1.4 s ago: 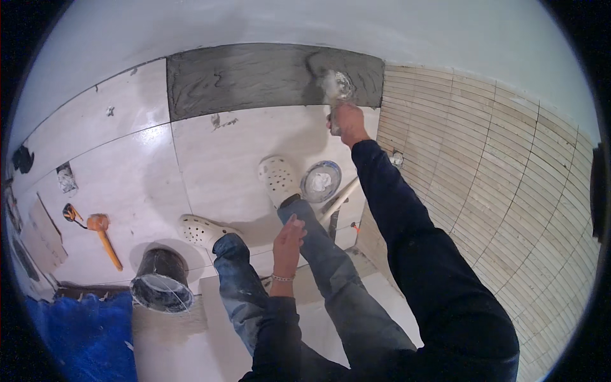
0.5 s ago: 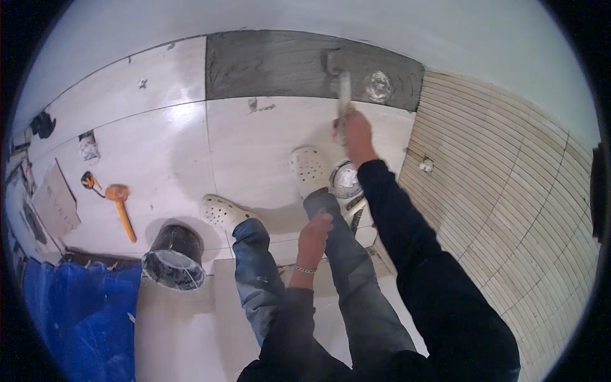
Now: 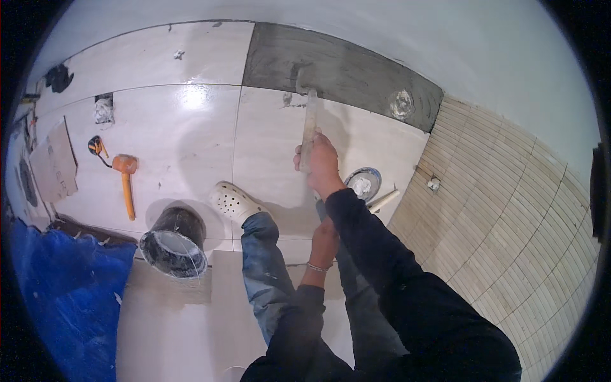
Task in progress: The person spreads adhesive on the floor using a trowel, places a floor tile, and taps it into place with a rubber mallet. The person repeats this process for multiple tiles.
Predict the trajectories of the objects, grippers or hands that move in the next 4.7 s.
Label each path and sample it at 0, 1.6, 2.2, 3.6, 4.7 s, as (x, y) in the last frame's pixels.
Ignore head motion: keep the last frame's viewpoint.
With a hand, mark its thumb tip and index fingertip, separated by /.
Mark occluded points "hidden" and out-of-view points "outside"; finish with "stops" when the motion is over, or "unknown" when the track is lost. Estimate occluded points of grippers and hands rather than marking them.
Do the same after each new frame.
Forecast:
long-handled trowel: (309, 119) (320, 101) (357, 84) (400, 205) hidden
long floor tile with round hole: (234, 315) (234, 315) (234, 315) (234, 315) (242, 360)
left hand: (337, 226)/(338, 216) (329, 213)/(330, 206) (330, 216)/(332, 209) (335, 217)/(332, 215) outside
right hand: (312, 133)/(303, 130) (338, 119)/(348, 112) (380, 94)/(386, 81) (418, 223)/(424, 217) (251, 373)/(251, 365)

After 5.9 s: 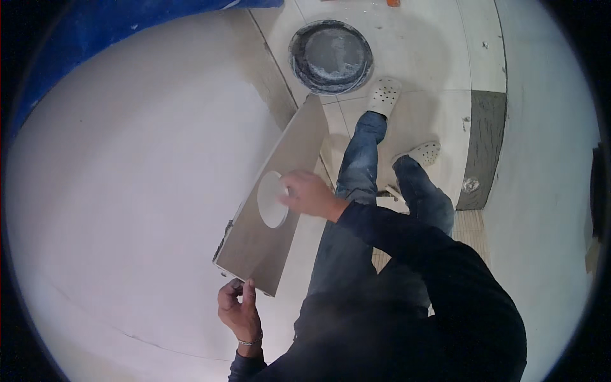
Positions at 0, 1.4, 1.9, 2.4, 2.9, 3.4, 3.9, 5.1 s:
long floor tile with round hole: (284, 186) (284, 181) (257, 172) (526, 179) (498, 213) (450, 172) (458, 139) (472, 126)
left hand: (250, 281)/(242, 284) (239, 274)/(236, 282) (177, 331)/(141, 326) (301, 142)/(292, 133) (388, 86)/(385, 89) (420, 82)/(406, 71) (462, 80)/(454, 60) (481, 72)/(476, 60)
right hand: (279, 204)/(283, 183) (283, 230)/(283, 217) (242, 231)/(242, 215) (555, 223)/(526, 224) (549, 308)/(546, 296) (484, 231)/(479, 222) (471, 181)/(472, 179) (483, 171)/(479, 173)

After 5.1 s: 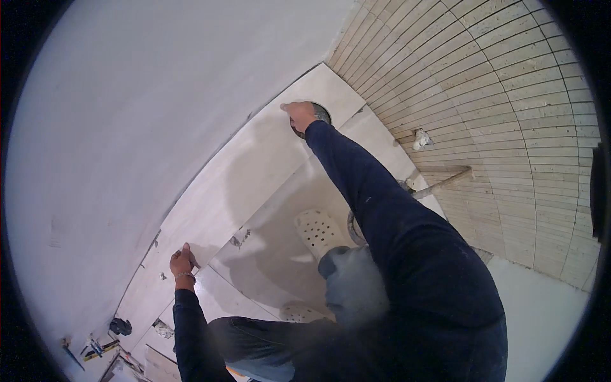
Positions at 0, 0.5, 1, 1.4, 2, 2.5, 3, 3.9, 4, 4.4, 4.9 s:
long floor tile with round hole: (250, 167) (264, 160) (252, 164) (250, 164) (251, 169) (253, 168) stops
left hand: (186, 243)/(185, 249) (189, 240)/(190, 246) (189, 241)/(188, 246) (191, 242)/(191, 247) (190, 236)/(187, 241) (194, 233)/(188, 232) (182, 220)/(187, 240) (182, 221)/(186, 231) (180, 218)/(185, 227) (176, 217)/(176, 230) (174, 219)/(176, 225)
right hand: (280, 109)/(287, 112) (287, 109)/(293, 117) (287, 138)/(301, 140) (289, 139)/(301, 140) (292, 131)/(309, 133) (294, 131)/(310, 133) (294, 128)/(312, 133) (300, 131)/(309, 129) (301, 129)/(310, 128) (292, 123)/(312, 125) (294, 128)/(308, 124)

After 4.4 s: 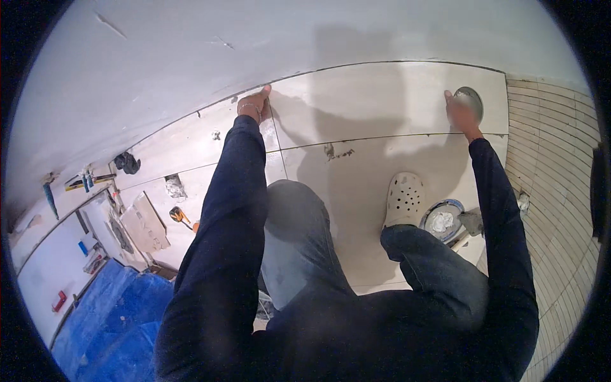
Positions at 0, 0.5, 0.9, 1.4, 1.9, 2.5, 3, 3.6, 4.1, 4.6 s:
left hand: (271, 86)/(262, 98) (266, 86)/(264, 93) (263, 89)/(258, 94) (261, 86)/(255, 97) (259, 87)/(251, 99) (279, 86)/(273, 94) (277, 86)/(266, 94) (269, 86)/(266, 94) (281, 91)/(277, 86) (274, 97)/(272, 95)
right hand: (447, 93)/(456, 107) (444, 96)/(451, 102) (440, 99)/(443, 92) (443, 92)/(447, 109) (442, 94)/(445, 112) (451, 103)/(455, 103) (456, 105)/(458, 92) (447, 100)/(455, 105) (449, 113)/(455, 111) (467, 131)/(469, 131)

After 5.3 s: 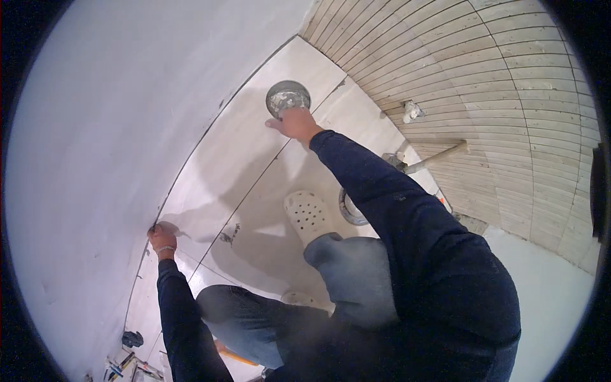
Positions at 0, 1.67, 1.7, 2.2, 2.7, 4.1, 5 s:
long floor tile with round hole: (234, 143) (237, 158) (225, 164) (221, 167) stops
left hand: (167, 234)/(162, 227) (168, 227)/(169, 221) (166, 234)/(165, 226) (175, 239)/(165, 225) (176, 241)/(165, 227) (206, 282)/(201, 272) (220, 334)/(215, 341)
right hand: (266, 124)/(284, 124) (287, 134)/(295, 106) (283, 134)/(290, 106) (279, 126)/(286, 103) (278, 129)/(284, 110) (413, 194)/(420, 187) unknown

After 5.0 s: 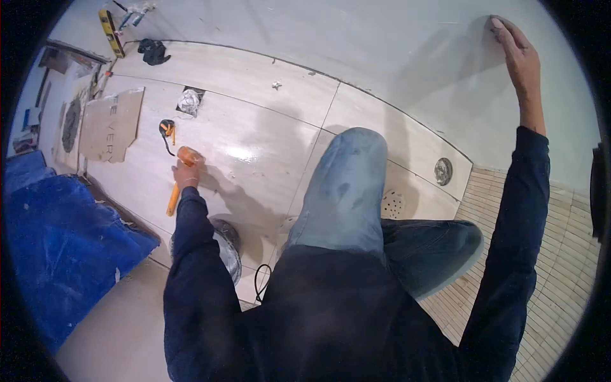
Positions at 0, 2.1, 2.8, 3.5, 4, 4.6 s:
orange rubber mallet: (180, 181) (423, 173) (386, 121) (388, 121) (380, 120) (387, 121)
left hand: (196, 163)/(182, 158) (330, 110)/(330, 90) (336, 113)/(340, 96) (336, 110)/(341, 95) (333, 108)/(339, 95) (325, 111)/(335, 95)
right hand: (494, 26)/(491, 19) (404, 191)/(390, 197) (374, 150)/(369, 159) (375, 146)/(367, 157) (369, 148)/(359, 159) (366, 144)/(359, 155)

